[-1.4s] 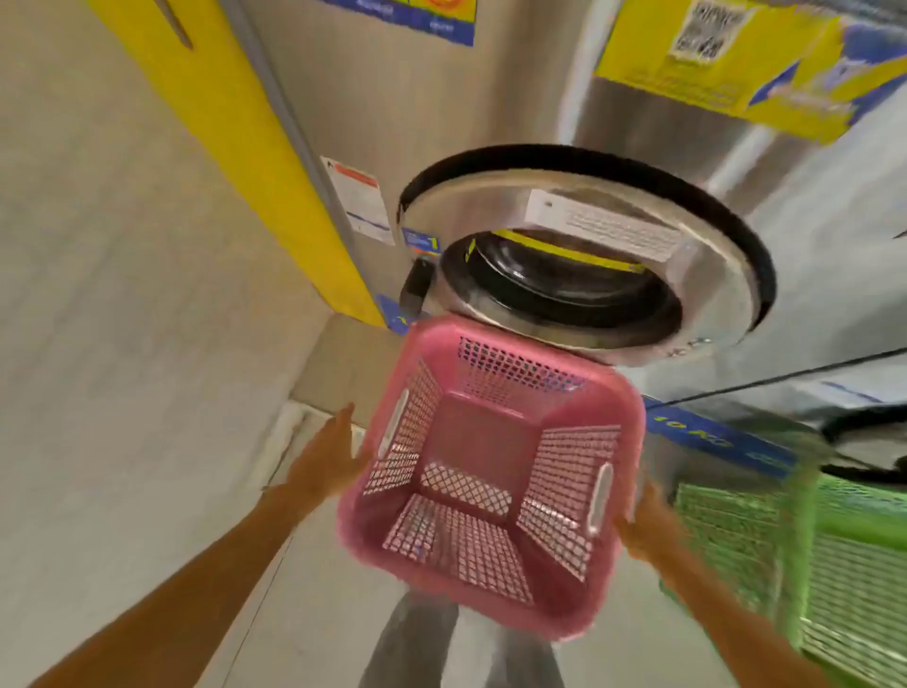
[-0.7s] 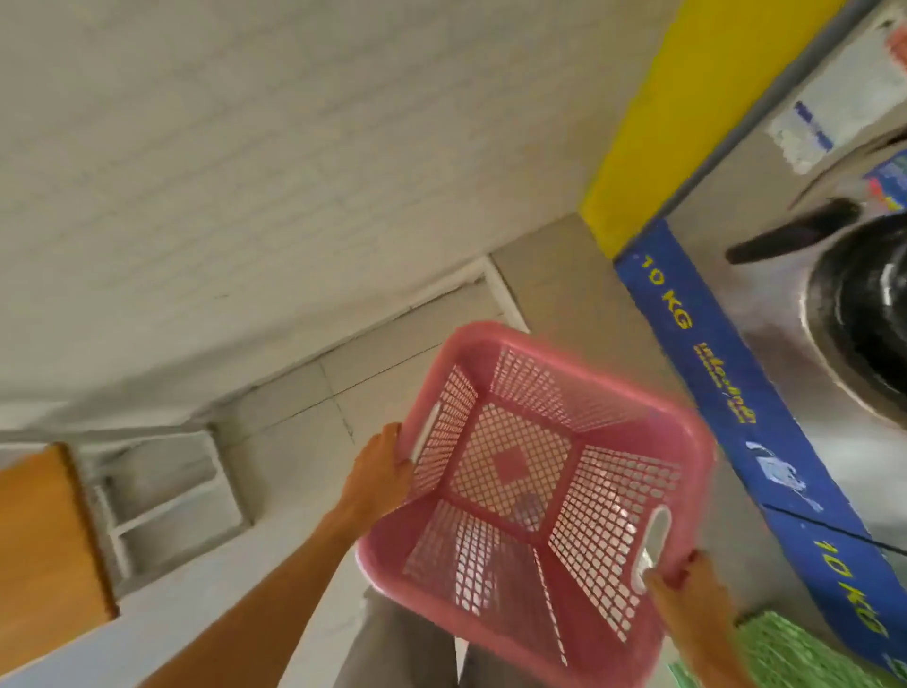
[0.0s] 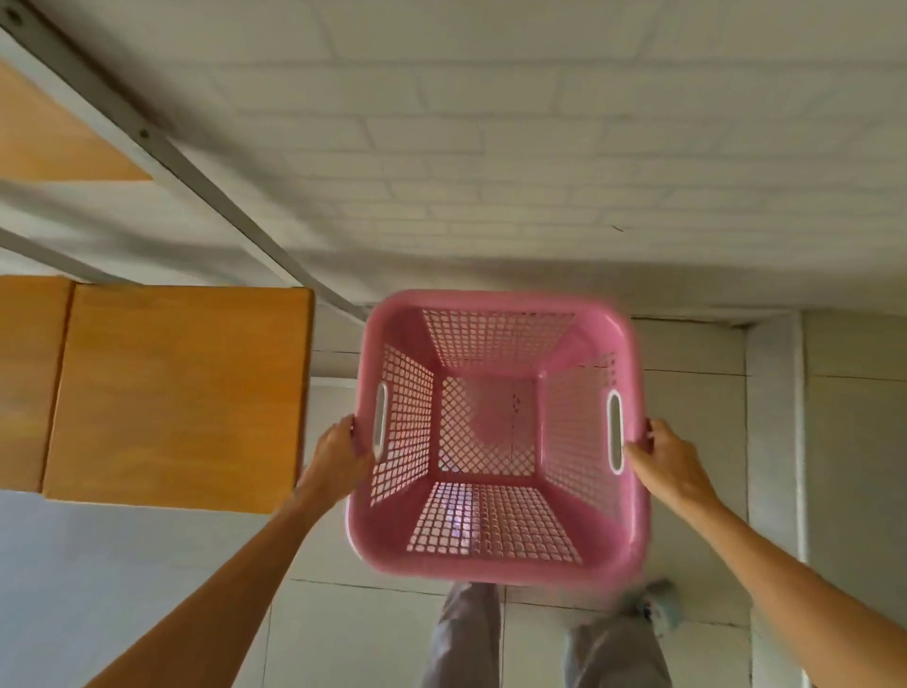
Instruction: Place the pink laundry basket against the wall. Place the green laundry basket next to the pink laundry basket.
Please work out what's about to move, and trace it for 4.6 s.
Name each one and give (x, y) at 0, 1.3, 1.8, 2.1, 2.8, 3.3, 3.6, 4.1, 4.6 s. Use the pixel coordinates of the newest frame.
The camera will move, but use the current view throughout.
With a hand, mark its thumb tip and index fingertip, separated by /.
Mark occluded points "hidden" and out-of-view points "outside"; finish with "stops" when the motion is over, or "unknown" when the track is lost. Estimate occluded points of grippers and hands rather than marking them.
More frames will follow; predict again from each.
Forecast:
pink laundry basket: (496, 434) (477, 383) stops
green laundry basket: outside outside outside outside outside outside outside outside (793, 453)
left hand: (372, 447)/(366, 435) outside outside outside outside outside outside outside (679, 469)/(674, 408)
right hand: (626, 446)/(632, 437) outside outside outside outside outside outside outside outside

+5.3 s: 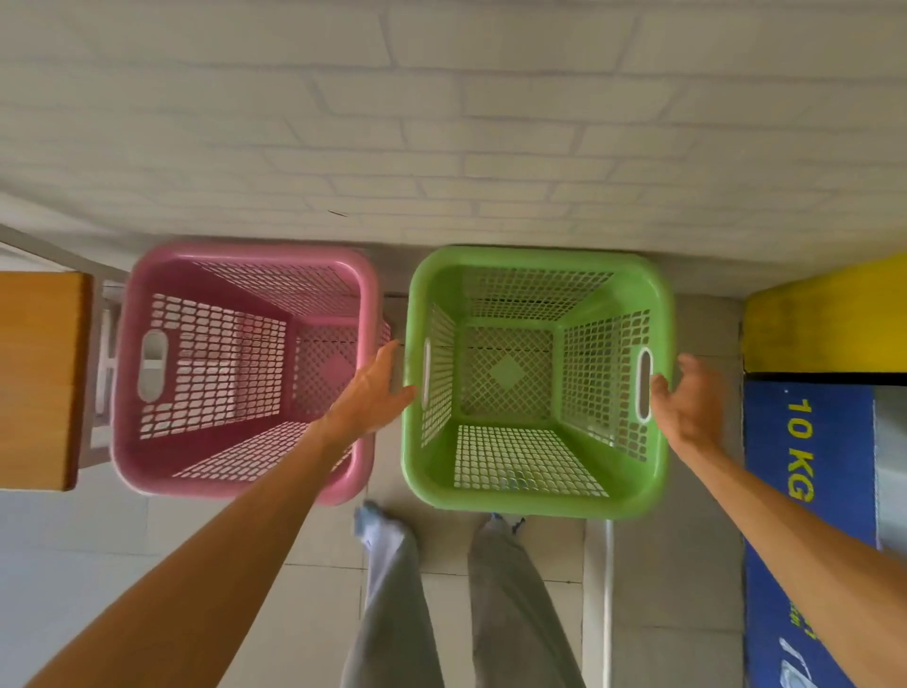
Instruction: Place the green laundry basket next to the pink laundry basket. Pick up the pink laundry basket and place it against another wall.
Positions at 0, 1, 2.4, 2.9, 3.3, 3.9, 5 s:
pink laundry basket: (248, 369) (249, 388) hidden hidden outside outside outside
left hand: (409, 390)/(404, 350) (87, 388)/(64, 345) unknown
right hand: (651, 373)/(671, 365) (337, 372)/(357, 359) unknown

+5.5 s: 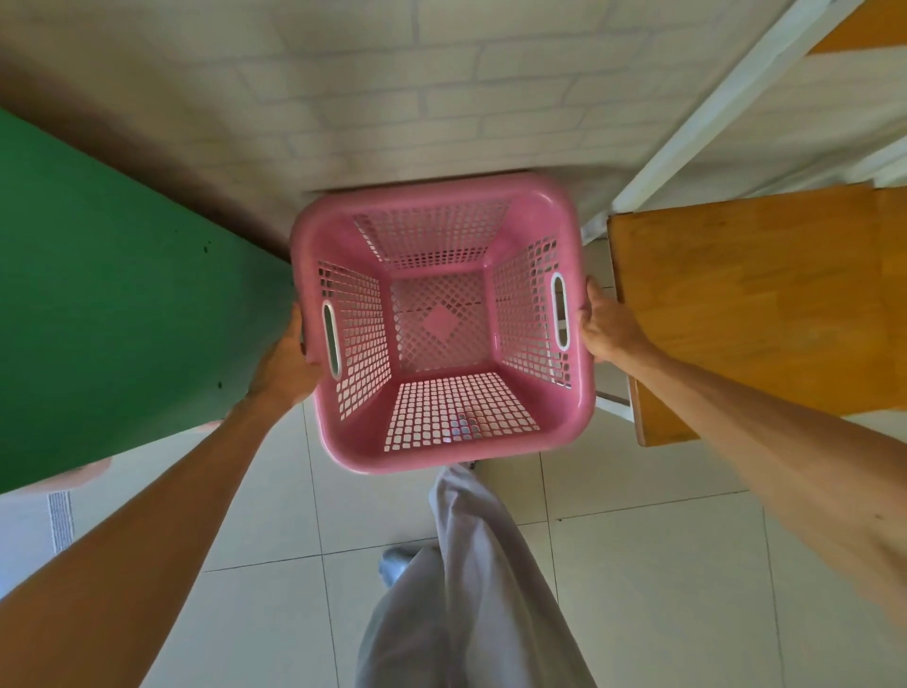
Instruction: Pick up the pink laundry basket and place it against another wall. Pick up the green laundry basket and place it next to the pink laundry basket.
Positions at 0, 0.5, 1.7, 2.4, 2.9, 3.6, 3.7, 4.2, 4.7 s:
left hand: (332, 358)/(314, 298) (381, 442)/(346, 370) unknown
right hand: (577, 304)/(576, 281) (608, 335)/(626, 383) unknown

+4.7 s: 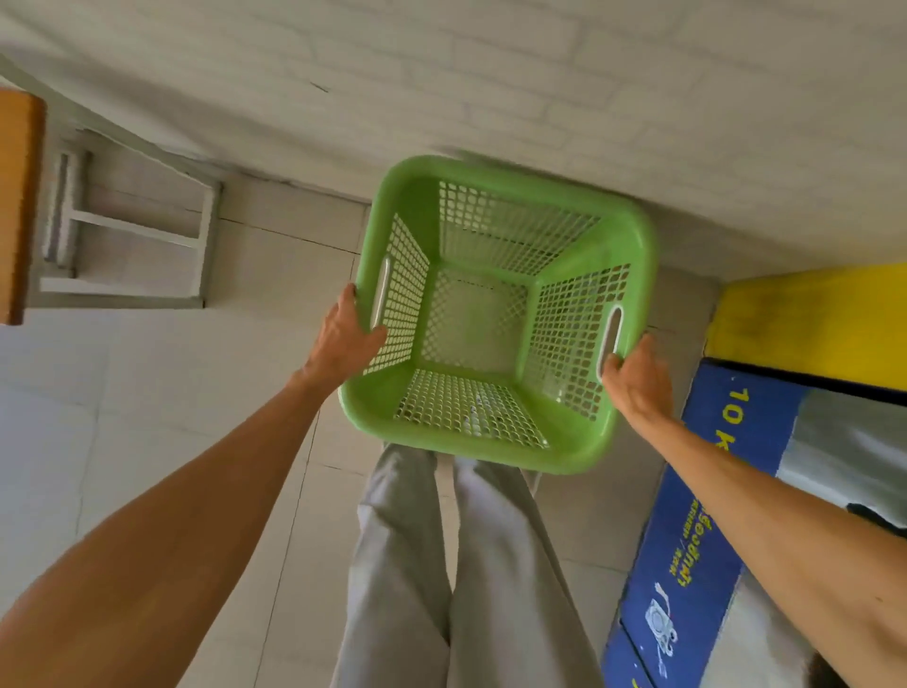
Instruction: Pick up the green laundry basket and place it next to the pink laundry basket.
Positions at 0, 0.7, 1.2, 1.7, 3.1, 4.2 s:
green laundry basket: (496, 315) outside outside outside outside outside
left hand: (383, 328)/(359, 287) outside outside unknown
right hand: (619, 354)/(635, 354) outside outside unknown

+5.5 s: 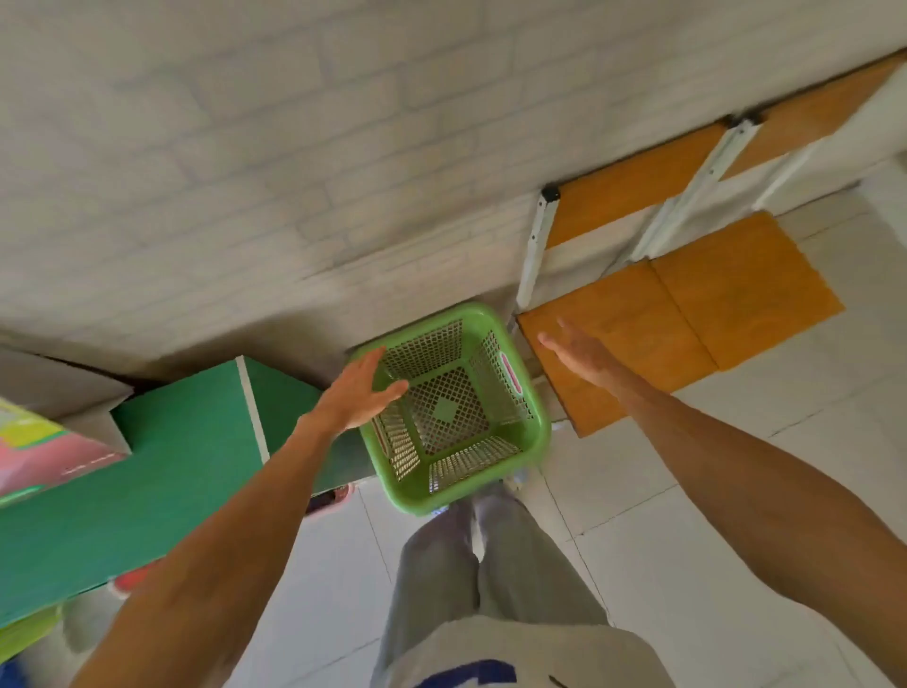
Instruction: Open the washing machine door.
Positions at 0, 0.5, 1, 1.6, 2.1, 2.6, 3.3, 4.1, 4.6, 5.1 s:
left hand: (412, 380)/(384, 345) (796, 315)/(784, 236) outside outside outside outside outside outside outside outside
right hand: (538, 330)/(559, 316) outside outside outside outside outside outside outside outside outside

